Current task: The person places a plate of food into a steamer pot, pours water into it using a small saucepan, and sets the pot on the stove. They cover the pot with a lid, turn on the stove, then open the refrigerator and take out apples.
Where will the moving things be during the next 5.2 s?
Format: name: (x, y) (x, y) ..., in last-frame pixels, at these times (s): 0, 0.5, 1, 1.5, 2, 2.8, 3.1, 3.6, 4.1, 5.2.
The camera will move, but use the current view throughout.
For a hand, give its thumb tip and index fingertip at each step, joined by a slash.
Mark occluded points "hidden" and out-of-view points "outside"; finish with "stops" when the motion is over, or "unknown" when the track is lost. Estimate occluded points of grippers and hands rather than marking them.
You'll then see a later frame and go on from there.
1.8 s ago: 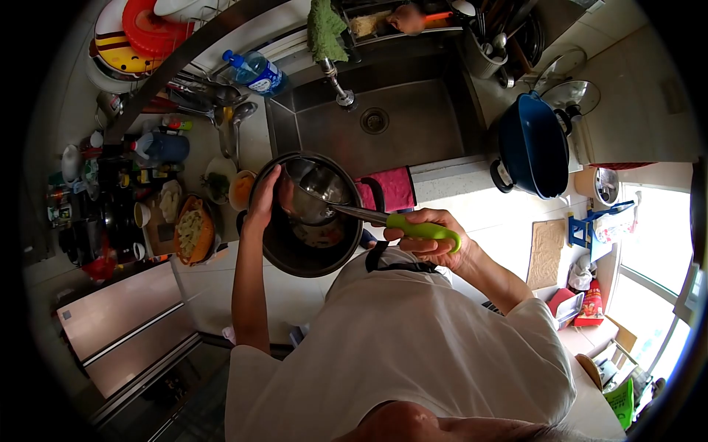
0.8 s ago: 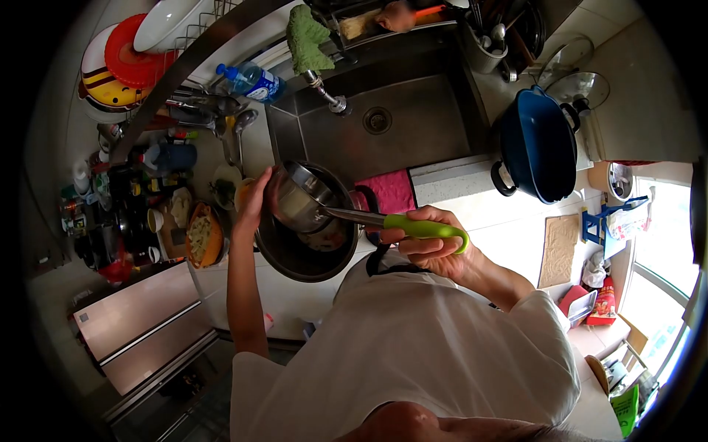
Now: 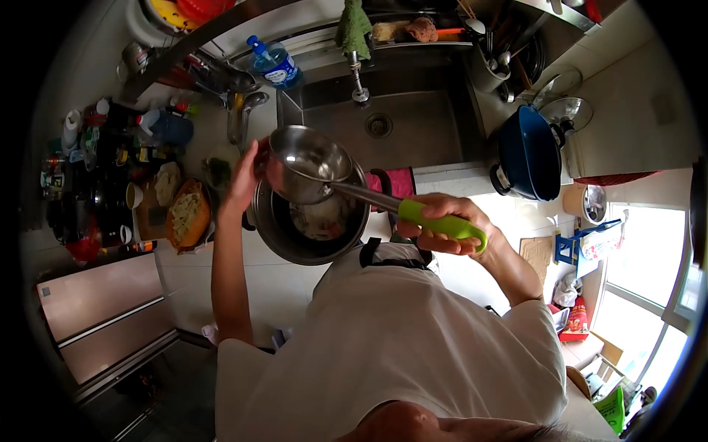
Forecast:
small steel saucepan with green handle: (309, 164) (277, 131) (250, 101) (248, 116) (230, 126) stops
steel steamer pot with plate of food: (309, 212) (309, 212) (309, 212) (309, 212) (309, 212) (306, 204) (310, 203) (270, 233) (179, 296) (113, 303)
left hand: (254, 142)/(273, 138) (228, 135)/(241, 135) (234, 142)/(226, 125) (225, 185)/(225, 173) (236, 239)/(236, 230) (242, 223)/(242, 213) (239, 205)/(244, 208) (208, 255)/(213, 255) (152, 322)/(156, 314) (119, 330)/(120, 326)
right hand: (430, 207)/(411, 218) (312, 101)/(281, 107) (246, 68)/(252, 62) (210, 99)/(215, 83) (185, 102)/(194, 92) (366, 153)/(369, 139) (375, 172)/(373, 179) (318, 183)/(317, 196) (178, 255)/(184, 260) (100, 275)/(104, 276)

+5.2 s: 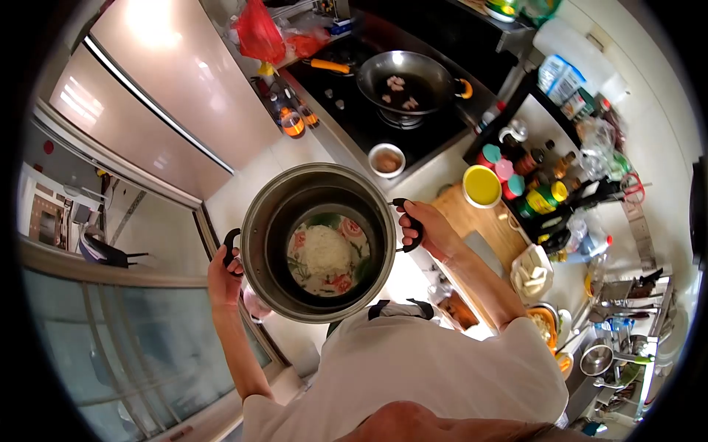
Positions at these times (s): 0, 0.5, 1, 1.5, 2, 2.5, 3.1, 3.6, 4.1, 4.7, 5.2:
steel steamer pot with plate of food: (319, 243) (253, 94) (270, 7) (317, 5) (336, 25) (337, 29) (339, 32) stops
round silver stove knob: hidden hidden hidden (315, 76) (315, 76) (315, 76) (315, 76) (315, 76) (315, 76) (317, 88) (318, 96)
left hand: (222, 247)/(231, 241) (197, 102)/(203, 104) (227, 11)/(232, 14) outside (312, 11)/(313, 11) (317, 14)/(319, 15) (315, 17)/(316, 17) (297, 24)/(300, 28) (263, 70)/(268, 72) (258, 71)/(262, 73) (246, 68)/(249, 69)
right hand: (407, 203)/(404, 213) (322, 66)/(317, 77) outside (367, 0)/(363, 5) (379, 31)/(376, 32) (376, 35)/(371, 37) (384, 40)/(378, 41) (367, 9)/(367, 16) (313, 86)/(315, 93) (310, 96)/(317, 97) (312, 102)/(322, 102)

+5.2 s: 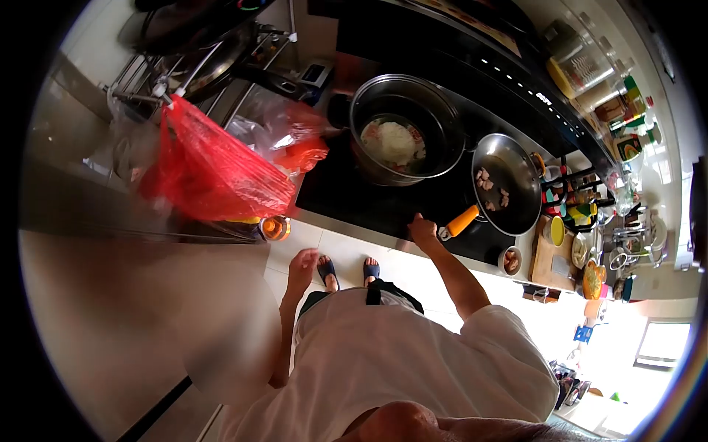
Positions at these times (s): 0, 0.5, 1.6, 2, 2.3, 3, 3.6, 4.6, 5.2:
left hand: (314, 256)/(315, 249) (323, 134)/(327, 124) (294, 128)/(287, 116) (286, 121)/(285, 120) (279, 127)/(278, 127) (317, 148)/(320, 136) (360, 207)/(371, 184) (522, 186)/(538, 160) (458, 288)/(461, 284)
right hand: (407, 225)/(418, 221) (411, 230)/(423, 220) (411, 224)/(418, 219) (410, 222)/(419, 220) (411, 222)/(419, 219) (410, 247)/(420, 239) (404, 260)/(406, 251) (456, 271)/(459, 266) (445, 229)/(445, 237)

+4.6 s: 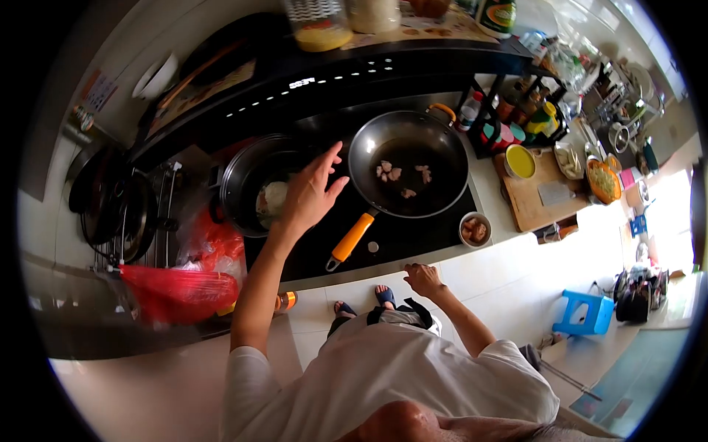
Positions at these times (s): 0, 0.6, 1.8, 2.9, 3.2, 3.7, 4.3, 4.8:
left hand: (346, 180)/(339, 142) (379, 306)/(383, 300) (379, 391)/(375, 385) (382, 400)/(378, 394) (376, 403)/(374, 397) outside unknown
right hand: (405, 279)/(408, 271) (370, 245)/(380, 250) (364, 249)/(371, 241) (358, 262)/(362, 247) (409, 324)/(413, 317) (483, 385)/(482, 387) (534, 362)/(531, 362) (497, 389)/(494, 389)

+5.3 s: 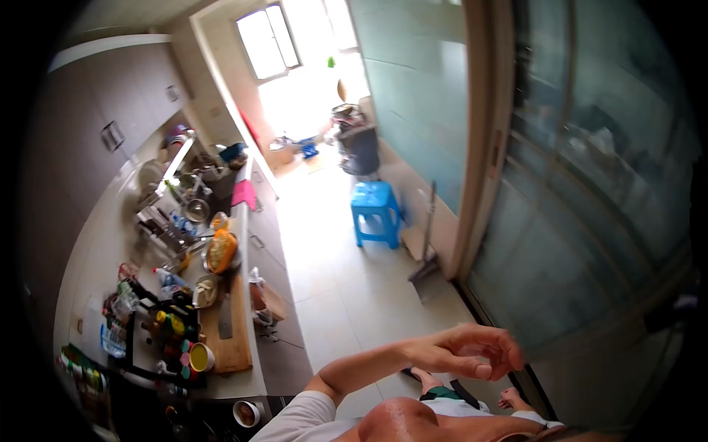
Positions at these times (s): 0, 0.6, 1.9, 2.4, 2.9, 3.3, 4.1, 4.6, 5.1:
left hand: (488, 372)/(515, 368) (609, 424)/(615, 421) unknown
right hand: (501, 393)/(500, 397) (527, 432)/(521, 436) outside outside (579, 426)/(579, 424) (574, 383)/(573, 379) (417, 368)/(407, 366) (410, 277)/(402, 277) (342, 252)/(336, 252)

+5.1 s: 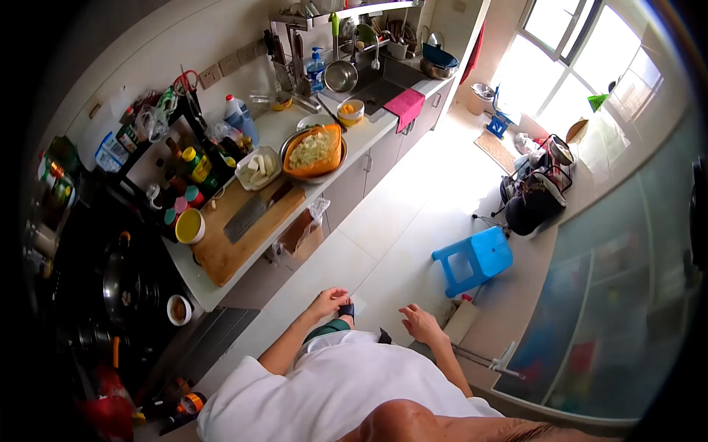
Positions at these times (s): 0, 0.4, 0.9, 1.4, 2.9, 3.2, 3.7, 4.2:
left hand: (346, 297)/(347, 293) (336, 224)/(336, 222) (355, 178)/(353, 177) (376, 152)/(375, 154) (484, 91)/(483, 92) (489, 84)/(488, 85) (511, 84)/(511, 85) (516, 79)/(516, 80)
right hand: (405, 320)/(402, 311) (395, 231)/(391, 225) (380, 115)/(372, 110) (436, 152)/(435, 153) (516, 150)/(515, 152) (515, 135)/(515, 136) (537, 129)/(537, 130) (532, 129)/(532, 131)

